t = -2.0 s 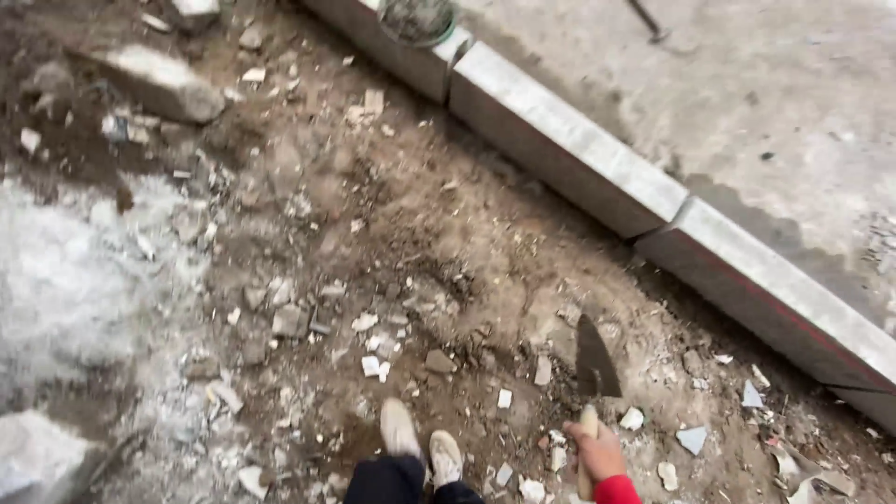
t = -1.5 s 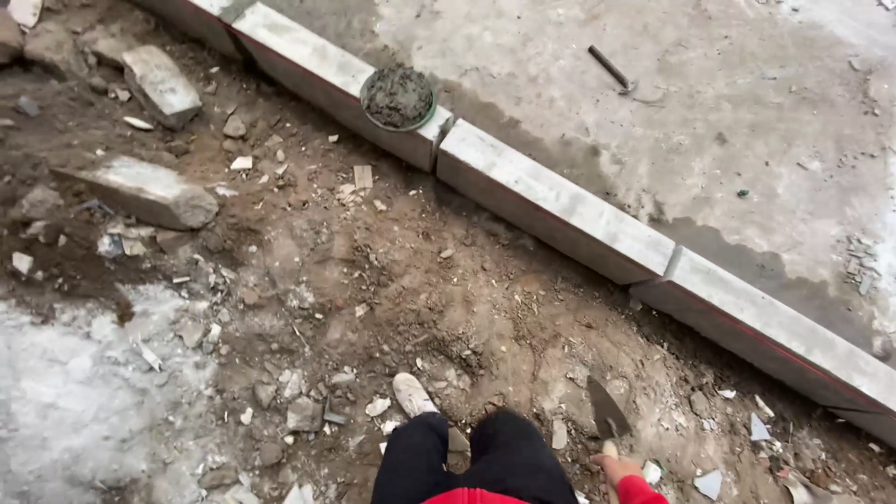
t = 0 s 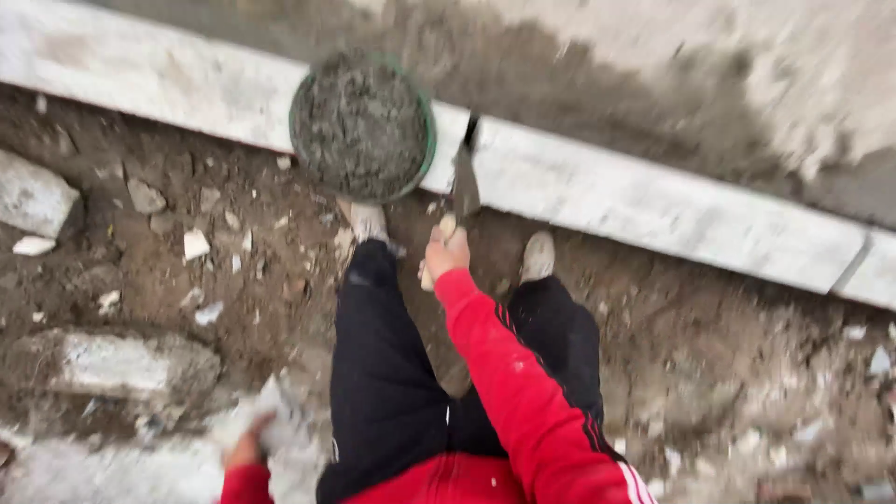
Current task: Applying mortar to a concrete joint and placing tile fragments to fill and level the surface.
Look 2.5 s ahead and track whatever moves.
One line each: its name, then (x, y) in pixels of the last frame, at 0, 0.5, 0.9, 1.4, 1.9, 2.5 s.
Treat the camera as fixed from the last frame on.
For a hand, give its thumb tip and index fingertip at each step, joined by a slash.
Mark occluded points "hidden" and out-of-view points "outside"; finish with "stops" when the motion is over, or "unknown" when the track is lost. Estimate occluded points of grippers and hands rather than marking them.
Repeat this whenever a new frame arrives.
pointed trowel with wooden handle: (456, 207) (448, 210) (440, 204) (436, 209) (457, 203) (454, 238)
bunch of white tile fragments: (280, 417) (221, 265) (279, 217) (280, 201) (179, 214) (197, 173)
left hand: (266, 418)/(239, 455) (231, 274)/(201, 282) (288, 221)/(272, 219) (288, 197)/(268, 196) (198, 202)/(173, 197) (199, 161)/(187, 167)
right hand: (442, 236)/(442, 246) (417, 235)/(434, 232) (416, 222)/(425, 218) (420, 230)/(423, 225) (443, 224)/(448, 219) (451, 260)/(452, 259)

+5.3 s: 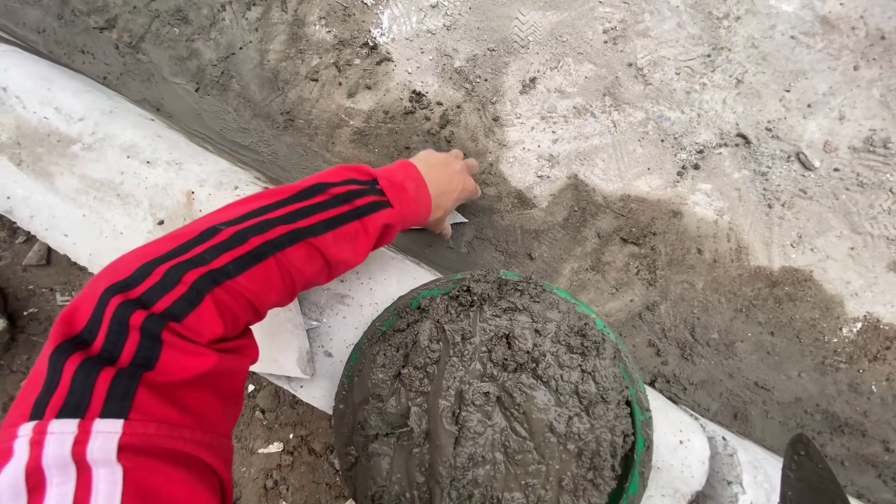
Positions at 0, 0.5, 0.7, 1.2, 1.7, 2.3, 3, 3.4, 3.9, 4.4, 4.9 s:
small gray tile shard: (454, 217) (484, 277) (505, 318) outside (740, 497) outside hidden hidden hidden outside outside
left hand: (443, 229)/(462, 197) (426, 178)/(425, 176) unknown

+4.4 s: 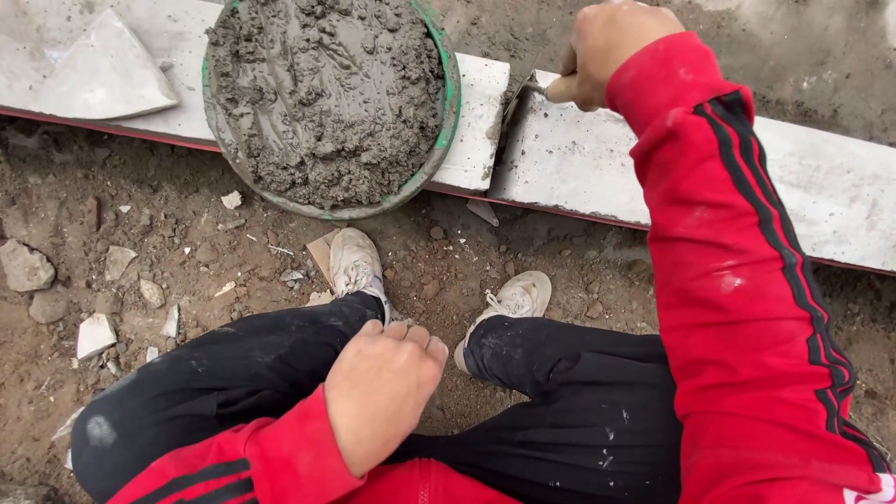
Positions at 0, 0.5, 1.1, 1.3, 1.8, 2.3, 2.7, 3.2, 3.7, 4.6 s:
pointed trowel with wooden handle: (532, 92) (667, 107) (633, 188) (640, 191) (619, 199) (607, 202) (598, 182) (590, 191) (586, 193) (595, 197)
small gray tile shard: (482, 211) (482, 211) (496, 158) (495, 157) (495, 158) hidden hidden hidden hidden hidden
left hand: (420, 366)/(423, 366) (466, 247)/(465, 250) (493, 175)/(487, 200) (492, 181)/(492, 201) (493, 175)/(492, 191) (494, 169)/(489, 189) (490, 177)/(486, 183) (490, 176)/(485, 184) (491, 187)/(488, 178) (492, 174)/(486, 195)
right hand: (554, 92)/(578, 93) (702, 171)/(716, 157) (670, 286)/(669, 221) (672, 290)/(670, 224) (655, 290)/(660, 225) (648, 292)/(648, 226) (640, 274)/(643, 211) (635, 274)/(634, 212) (631, 275)/(629, 211) (641, 281)/(638, 217)

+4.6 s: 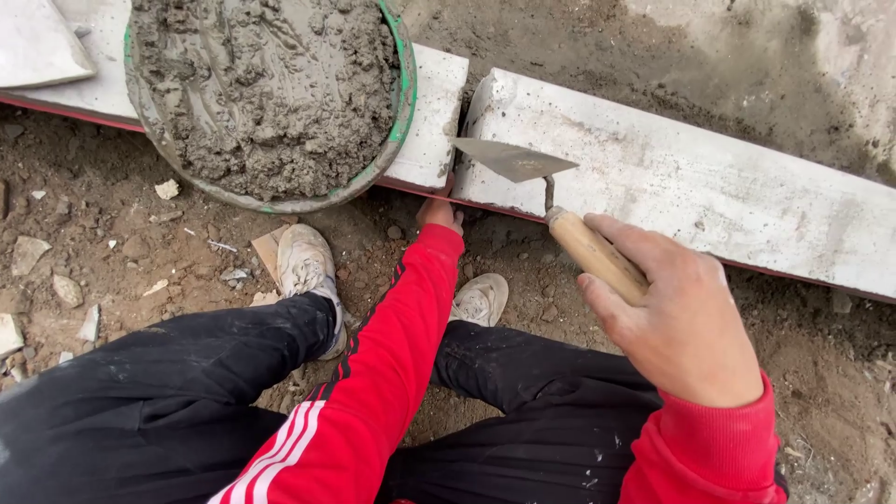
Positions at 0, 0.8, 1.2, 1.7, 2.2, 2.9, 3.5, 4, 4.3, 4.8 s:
pointed trowel with wooden handle: (549, 200) (516, 193) (484, 156) (535, 198) (502, 363) (494, 321) (437, 279) (421, 277) (430, 218) (429, 220)
left hand: (451, 176)/(445, 196) (447, 200)/(441, 198) (434, 217)/(435, 218) (458, 227)/(440, 224) (451, 230)/(437, 234) (458, 224)/(430, 208) (391, 264)/(388, 255) (279, 356)/(292, 348) (319, 387)/(329, 383) (330, 426)/(331, 430)
right hand: (592, 286)/(590, 221) (592, 264)/(570, 214) (534, 183)/(521, 173) (587, 282)/(595, 271) (506, 419)/(496, 429) (482, 359)/(483, 375) (416, 320)/(424, 323) (380, 315)/(399, 310) (398, 242)/(413, 248) (398, 242)/(408, 248)

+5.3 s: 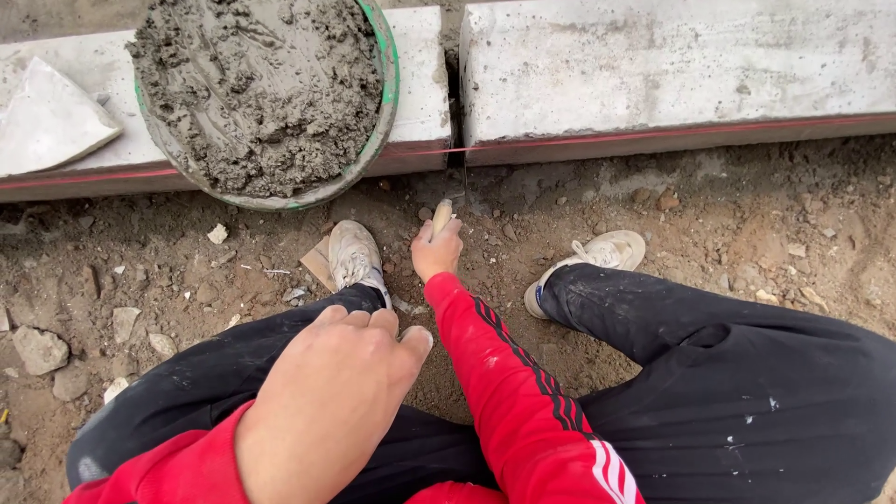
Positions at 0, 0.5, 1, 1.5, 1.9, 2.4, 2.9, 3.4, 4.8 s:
pointed trowel with wooden handle: (455, 196) (452, 198) (448, 189) (451, 184) (449, 180) (445, 180) (449, 178) (447, 172) (448, 167)
left hand: (394, 363)/(401, 363) (396, 365)/(402, 368) (399, 365)/(405, 369) (419, 371)/(419, 376) (410, 367)/(418, 374) (402, 371)/(407, 377) (413, 372)/(414, 376) (414, 366)/(420, 367) (425, 377)/(420, 386)
right hand: (430, 225)/(440, 229) (427, 228)/(438, 231) (426, 216)/(436, 220) (428, 215)/(447, 195) (428, 210)/(444, 195) (422, 208)/(435, 212) (427, 203)/(436, 208) (429, 200)/(440, 199) (425, 198)/(434, 205)

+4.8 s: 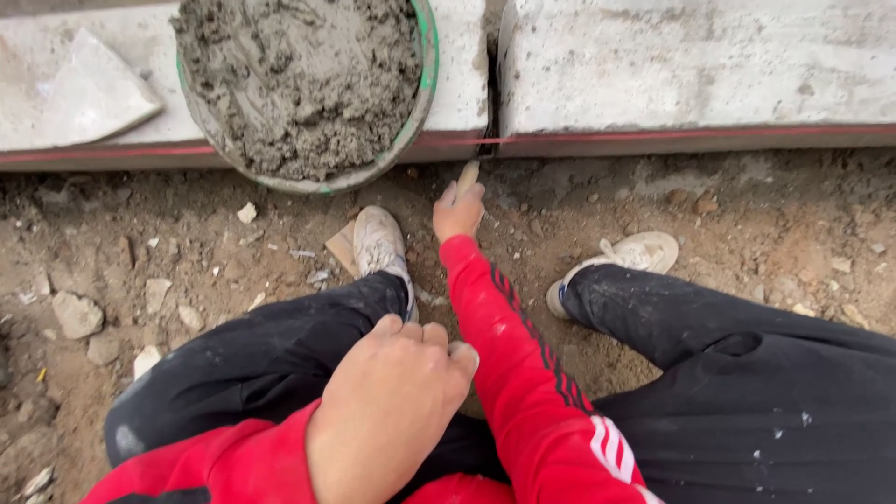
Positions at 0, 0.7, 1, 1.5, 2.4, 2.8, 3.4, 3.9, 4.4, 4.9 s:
pointed trowel with wooden handle: (480, 157) (480, 156) (475, 167) (491, 189) (536, 246) (525, 223) (525, 237) (497, 216) (495, 206) (493, 230)
left hand: (454, 370)/(447, 379) (453, 371)/(448, 376) (452, 369)/(446, 375) (443, 290)/(448, 269) (480, 162)/(473, 167) (490, 156)/(485, 156) (452, 183)/(451, 178) (409, 301)/(399, 305) (435, 336)/(437, 343) (440, 351)/(431, 339)
right hand: (454, 187)/(463, 195) (451, 189)/(466, 186) (450, 190)/(459, 195) (467, 227)/(487, 229) (533, 285)/(550, 293) (525, 264)/(534, 277) (513, 264)/(508, 277) (481, 248)/(481, 258) (476, 244)/(483, 250) (477, 270)/(482, 278)

